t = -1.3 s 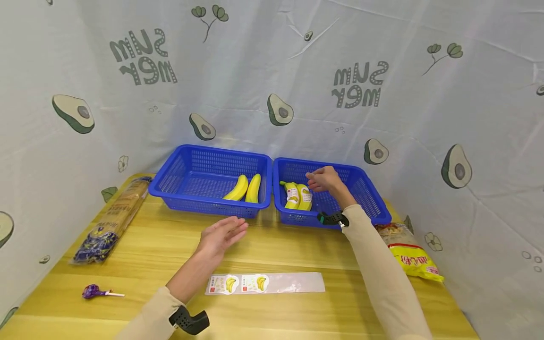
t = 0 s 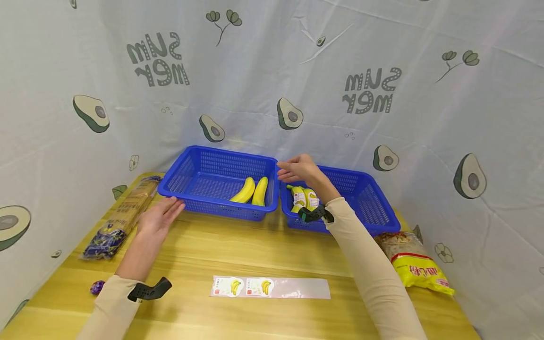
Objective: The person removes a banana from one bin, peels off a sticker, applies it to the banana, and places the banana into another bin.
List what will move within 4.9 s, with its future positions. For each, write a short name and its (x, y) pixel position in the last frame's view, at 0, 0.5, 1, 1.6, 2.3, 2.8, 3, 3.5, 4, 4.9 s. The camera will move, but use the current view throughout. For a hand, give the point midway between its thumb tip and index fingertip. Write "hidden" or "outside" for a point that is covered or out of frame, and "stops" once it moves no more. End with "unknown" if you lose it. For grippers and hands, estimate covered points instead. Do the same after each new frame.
yellow banana: (246, 192) (246, 192) (246, 192) (246, 192) (236, 188) (229, 186) (229, 186) (228, 186) (229, 186) (239, 173)
left hand: (180, 199) (175, 191) stops
right hand: (290, 164) (281, 163) (269, 166) (259, 172) (243, 173) (237, 175) (242, 178) (242, 188) (242, 190) (253, 170)

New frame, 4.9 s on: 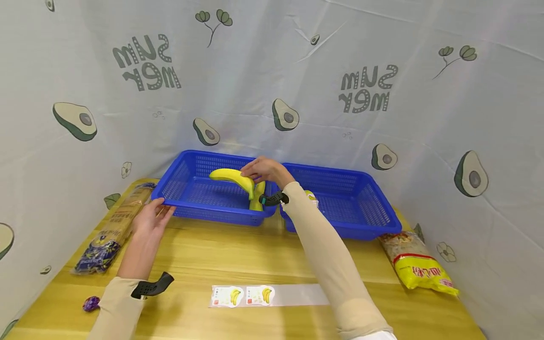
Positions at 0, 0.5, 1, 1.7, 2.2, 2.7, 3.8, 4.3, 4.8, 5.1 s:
yellow banana: (235, 177) (245, 176) (252, 180) (264, 193) (269, 211) (278, 231) (279, 254) stops
left hand: (166, 199) (166, 199) (167, 199) (166, 198) (166, 198) (166, 199) (164, 200) (167, 199) (202, 211) (229, 228)
right hand: (249, 174) (261, 170) (268, 172) (280, 186) (286, 203) (293, 223) (294, 247) stops

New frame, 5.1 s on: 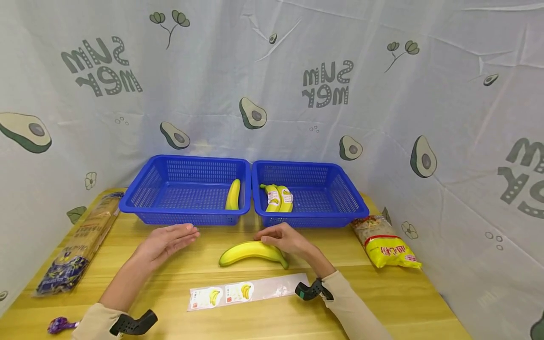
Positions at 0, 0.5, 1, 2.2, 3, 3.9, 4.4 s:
white sticker backing strip: (250, 291) (250, 291) (250, 291) (248, 290) (263, 284) (266, 274) (267, 271)
banana label sticker: (240, 292) (240, 292) (240, 292) (237, 292) (253, 285) (256, 273) (257, 271)
left hand: (202, 228) (222, 264) (225, 296) (224, 301) (241, 286) (245, 271) (247, 270)
right hand: (268, 240) (267, 240) (265, 239) (268, 237) (262, 250) (258, 268) (264, 267)

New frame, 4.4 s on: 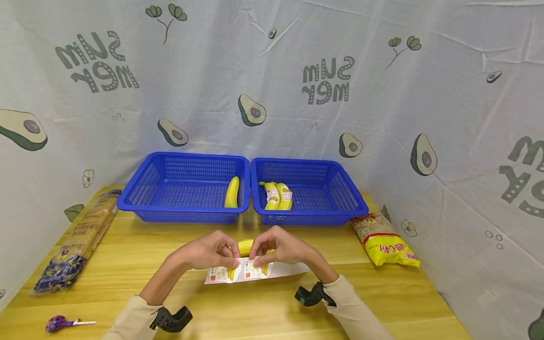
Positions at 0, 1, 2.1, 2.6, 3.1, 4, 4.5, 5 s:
white sticker backing strip: (266, 270) (263, 265) (262, 278) (257, 285) (256, 289) stops
banana label sticker: (257, 270) (253, 265) (260, 253) (260, 253) (260, 251) (257, 244) stops
left hand: (246, 269) (242, 265) (243, 278) (238, 282) (239, 275) (255, 244) stops
right hand: (263, 266) (272, 259) (279, 250) (279, 249) (277, 247) (274, 239) stops

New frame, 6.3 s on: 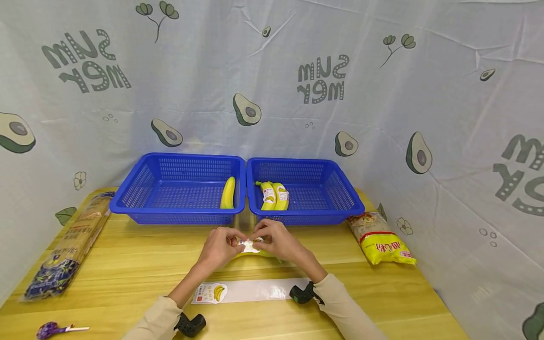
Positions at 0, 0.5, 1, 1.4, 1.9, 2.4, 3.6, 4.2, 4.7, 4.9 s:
yellow banana: (250, 248) (249, 247) (249, 247) (249, 248) (249, 248) (249, 248) (256, 253) (271, 253) (286, 246) (288, 240)
banana label sticker: (249, 246) (248, 245) (250, 246) (251, 248) (251, 248) (251, 248) (256, 252) (270, 250) (286, 243) (289, 239)
left hand: (253, 247) (253, 249) (251, 251) (250, 252) (252, 254) (253, 253) (256, 256) (261, 243) (257, 223) (258, 221)
right hand: (260, 244) (262, 247) (267, 248) (266, 248) (261, 248) (261, 249) (261, 250) (272, 247) (287, 239) (290, 234)

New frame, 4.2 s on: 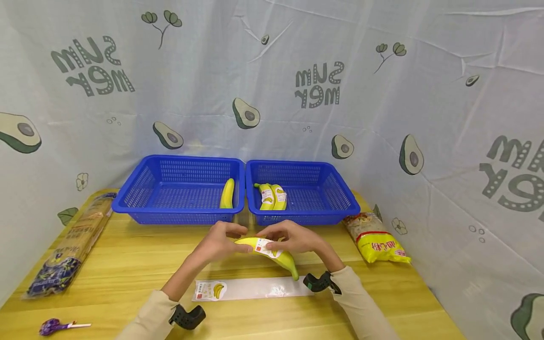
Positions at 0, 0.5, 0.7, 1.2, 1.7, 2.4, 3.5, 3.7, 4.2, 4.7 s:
yellow banana: (269, 249) (284, 242) (286, 237) (291, 222) (291, 197) (288, 176) (288, 175) (289, 178) (289, 188) (290, 192)
banana label sticker: (269, 248) (284, 242) (287, 237) (291, 222) (294, 199) (290, 176) (289, 175) (290, 178) (290, 188) (291, 192)
left hand: (259, 241) (256, 222) (257, 221) (262, 214) (263, 211) stops
right hand: (271, 245) (285, 238) (288, 232) (295, 215) (299, 193) (297, 169) (297, 170) (298, 173) (298, 182) (299, 188)

